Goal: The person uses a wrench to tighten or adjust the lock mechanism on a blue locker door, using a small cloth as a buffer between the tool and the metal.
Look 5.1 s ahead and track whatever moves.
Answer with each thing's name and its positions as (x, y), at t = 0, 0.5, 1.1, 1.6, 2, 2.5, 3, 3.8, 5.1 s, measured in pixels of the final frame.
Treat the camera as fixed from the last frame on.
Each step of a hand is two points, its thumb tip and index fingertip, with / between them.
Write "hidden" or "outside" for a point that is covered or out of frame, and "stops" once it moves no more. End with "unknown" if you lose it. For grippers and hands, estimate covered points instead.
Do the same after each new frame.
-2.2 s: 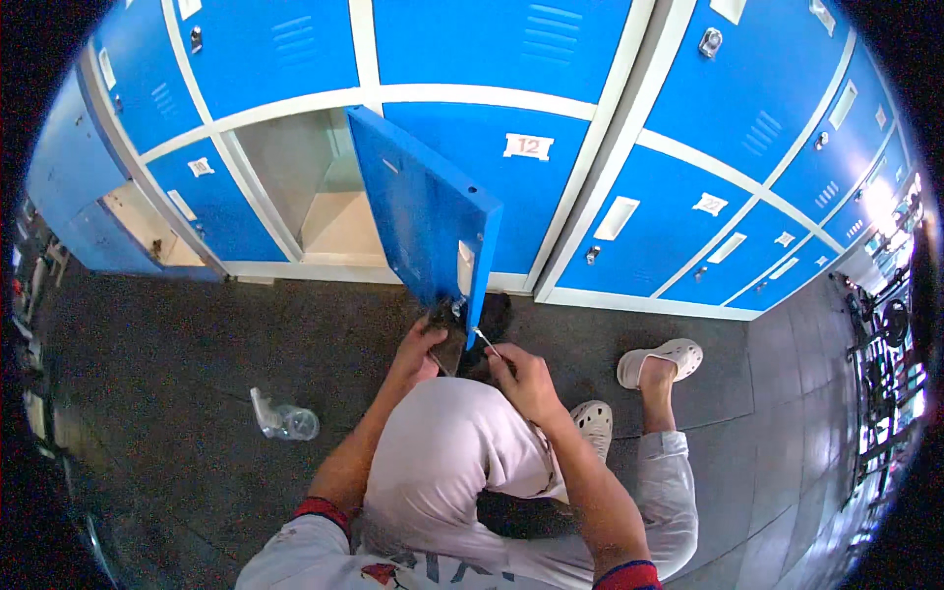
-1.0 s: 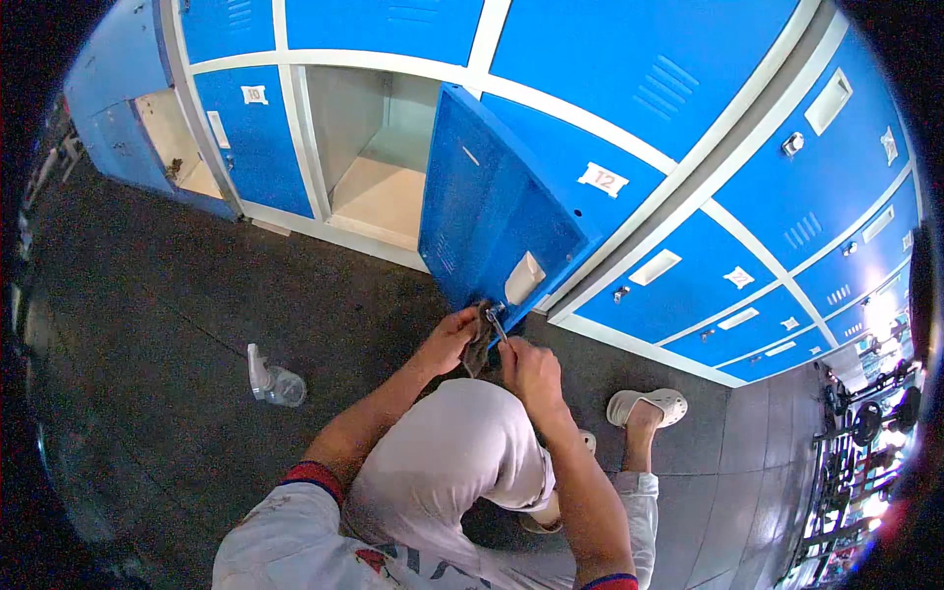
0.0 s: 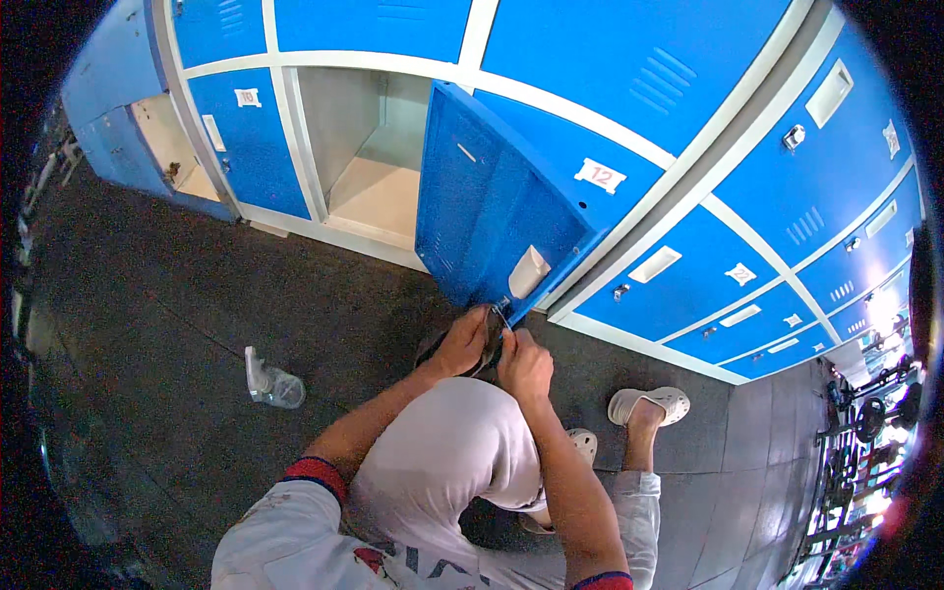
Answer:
small metal wrench: (504, 323) (499, 328) (497, 324) (489, 340) (510, 329) (508, 325) (507, 325) (504, 323) hidden
dark olive cloth: (488, 345) (487, 348) (484, 345) (476, 351) (478, 344) (481, 340) (485, 340) (492, 346) (293, 462)
blue locker door number 11: (499, 208) (494, 211) (495, 208) (496, 207) (490, 205) (497, 205) (492, 206) (498, 206) (364, 178)
left hand: (488, 314)/(497, 310) (481, 318)/(486, 316) (479, 318)/(485, 311) (477, 318)/(481, 307) (476, 320)/(484, 314) (484, 319)/(493, 321) (481, 318)/(487, 323) (485, 314)/(489, 316) (332, 256)/(304, 250)
right hand: (507, 327)/(514, 341) (506, 330)/(509, 341) (499, 331)/(506, 337) (497, 348)/(501, 353) (523, 344)/(530, 344) (517, 329)/(526, 334) (515, 333)/(528, 344) (509, 332)/(522, 352) (659, 430)/(644, 426)

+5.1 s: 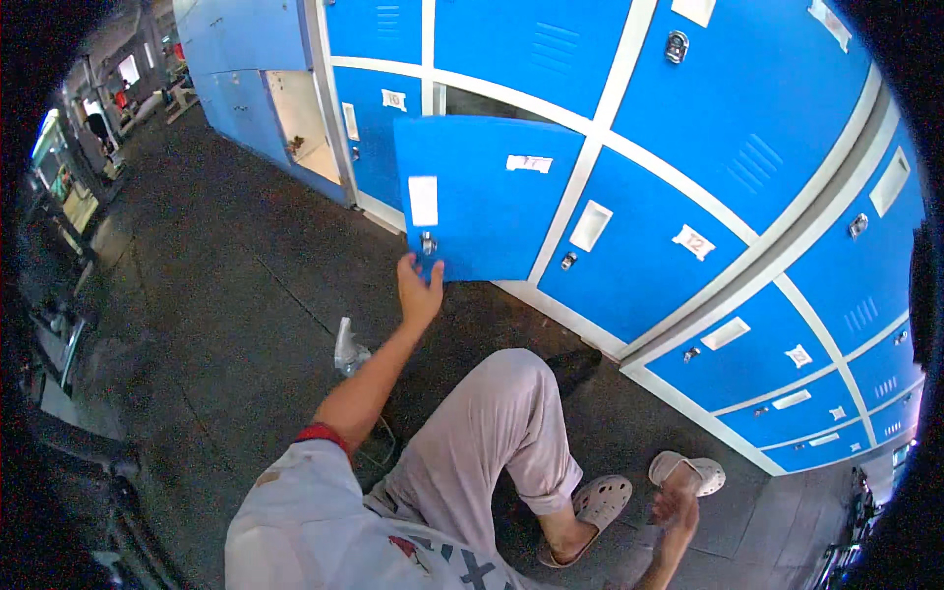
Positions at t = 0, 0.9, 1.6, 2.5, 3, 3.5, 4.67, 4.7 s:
small metal wrench: hidden (694, 542) (691, 536) (590, 352) (580, 353) (538, 318) (694, 517) (694, 515)
blue locker door number 11: (482, 199) (493, 180) (485, 186) (584, 261) (578, 259) (537, 249) (506, 183) (505, 183)
left hand: (438, 261)/(413, 249) (446, 195)/(437, 201) (414, 205)/(408, 212) (533, 340)/(550, 337) (519, 338)/(533, 336) (493, 365)/(480, 352) (446, 184)/(435, 190) (447, 184)/(436, 191)
right hand: (690, 490)/(677, 484) (689, 537)/(678, 533) (688, 531)/(679, 528) (572, 344)/(569, 343) (562, 340)/(558, 338) (524, 329)/(530, 328) (680, 510)/(673, 511) (680, 509)/(673, 509)

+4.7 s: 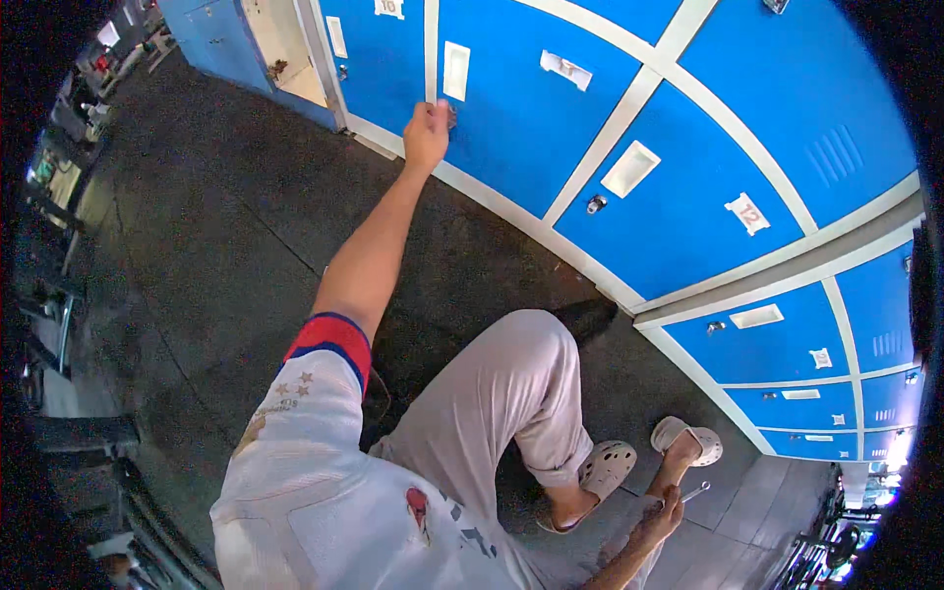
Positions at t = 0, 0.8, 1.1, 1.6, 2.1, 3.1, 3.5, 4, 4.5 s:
blue locker door number 11: (527, 105) (527, 105) (514, 108) (525, 105) (505, 105) (520, 107) (508, 99) (521, 98) (521, 98)
left hand: (455, 102)/(441, 109) (455, 111)/(440, 117) (439, 94)/(446, 64) (444, 106)/(447, 90) (446, 119)/(433, 114) (428, 82)/(442, 61) (445, 130)/(434, 99) (286, 159)/(284, 162) (360, 360)/(343, 347)
right hand: (678, 486)/(671, 484) (664, 483)/(649, 484) (664, 494)/(656, 493) (669, 500)/(665, 498) (669, 495)/(660, 495) (669, 498)/(658, 497) (668, 497)/(657, 495) (675, 504)/(666, 500) (668, 499)/(655, 496)

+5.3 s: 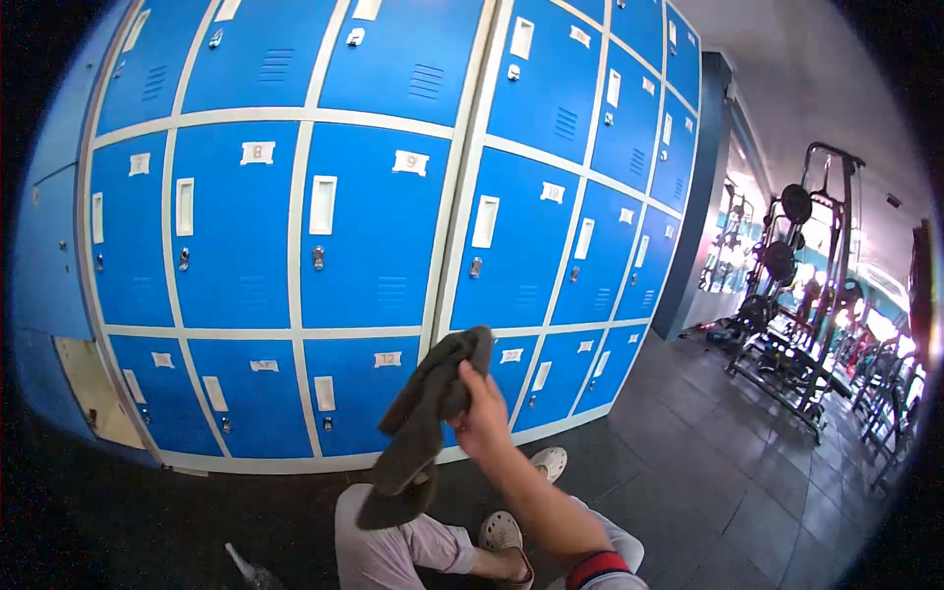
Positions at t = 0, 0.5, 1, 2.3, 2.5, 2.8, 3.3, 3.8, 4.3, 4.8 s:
small metal wrench: (416, 426) (320, 368) (376, 409) hidden hidden (171, 255) (94, 368) (82, 402) (142, 417) (169, 485)
dark olive cloth: (423, 420) (330, 409) (343, 465) (490, 338) (298, 329) (120, 302) (91, 395) (68, 442) (148, 439) (165, 515)
clear spray bottle: (254, 572) (254, 572) (254, 572) hidden hidden hidden hidden hidden (112, 475) (116, 485)
blue locker door number 10: (162, 394) (162, 394) (162, 394) (162, 394) (162, 394) (162, 394) (162, 394) (162, 394) (166, 392) (189, 430)
left hand: outside/(207, 589) outside outside unknown
right hand: (466, 358)/(458, 359) (340, 380)/(336, 363) (369, 430)/(380, 421) (441, 309)/(450, 317) (291, 297)/(324, 309) (142, 249)/(170, 279) (80, 362)/(98, 386) (69, 404)/(88, 405) (139, 427)/(154, 405) (161, 498)/(180, 473)

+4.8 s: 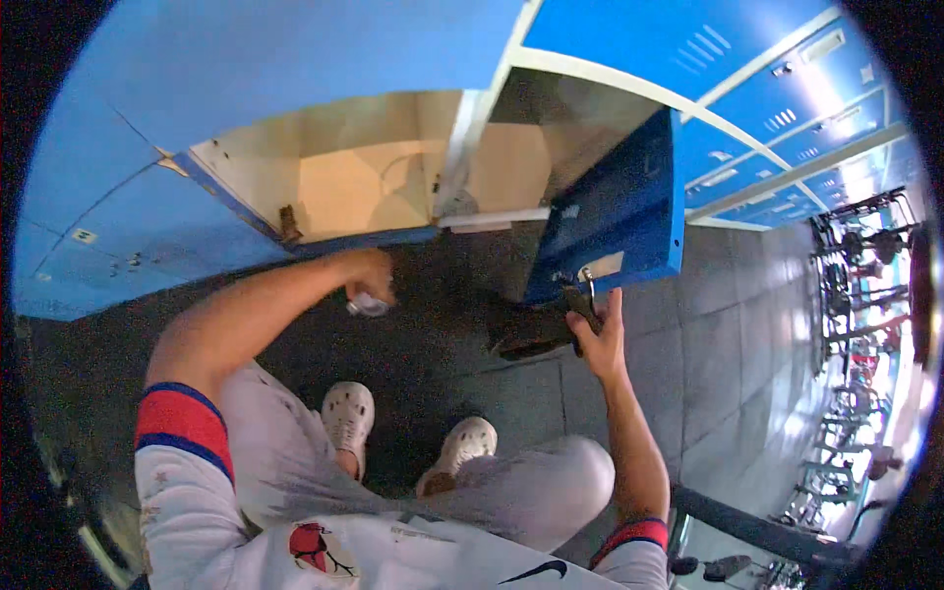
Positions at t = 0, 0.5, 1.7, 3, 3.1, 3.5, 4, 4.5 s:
small metal wrench: (590, 292) (590, 362) (593, 289) (590, 300) (589, 300) (585, 304) stops
dark olive cloth: (543, 324) (538, 379) (499, 371) stops
left hand: (393, 299)/(370, 293) (523, 280)/(534, 262) (549, 261)/(549, 261) (559, 272)/(557, 264) (561, 273)/(559, 266) (557, 272)/(556, 266) (563, 274)/(564, 273) (561, 274)/(564, 268)
right hand: (576, 313)/(612, 274) (568, 382)/(570, 360) (572, 287)/(569, 288) (575, 288)/(573, 294) (577, 290)/(574, 296) (571, 293)/(575, 291) (573, 300)/(578, 305) (569, 297)/(575, 302)

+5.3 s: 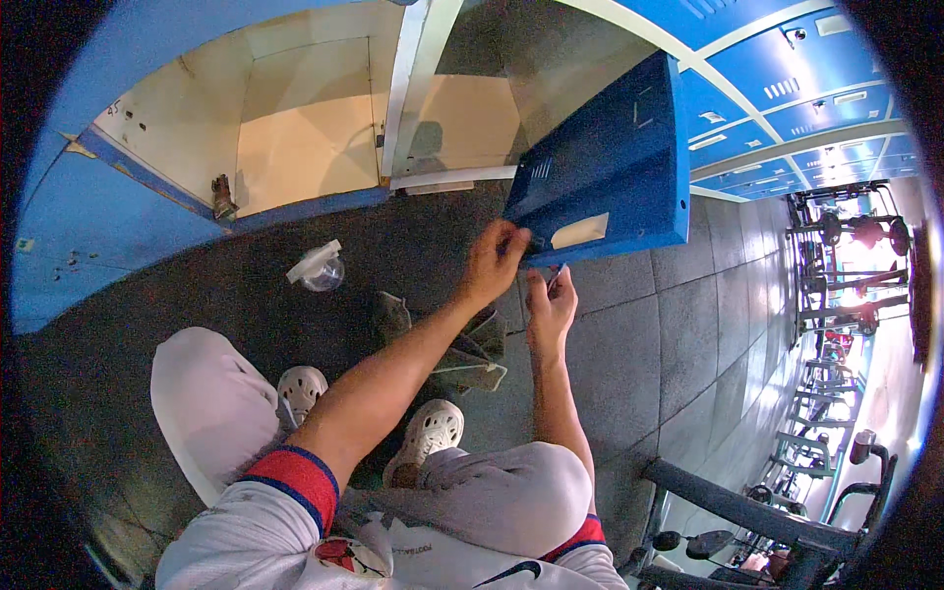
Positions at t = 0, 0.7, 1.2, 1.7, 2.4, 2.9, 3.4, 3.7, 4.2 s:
small metal wrench: (555, 277) (554, 268) (547, 245) (552, 229) (554, 272) (556, 277) (561, 279) (560, 281) (540, 237)
blue locker door number 10: (603, 171) (596, 177) (542, 163) (540, 154) (602, 179) (607, 179) (614, 181) (613, 181) (535, 139)
left hand: (521, 234)/(518, 227) (517, 240)/(520, 219) (512, 235)/(512, 219) (504, 231)/(509, 218) (519, 241)/(524, 230) (524, 244)/(528, 231) (530, 248)/(534, 234) (529, 241)/(534, 234) (486, 219)/(495, 208)
right hand: (534, 268)/(542, 276) (540, 263)/(535, 255) (530, 249)/(538, 240) (537, 242)/(541, 231) (520, 256)/(541, 250) (527, 257)/(545, 256) (536, 255)/(547, 259) (529, 260)/(546, 260) (500, 248)/(526, 239)

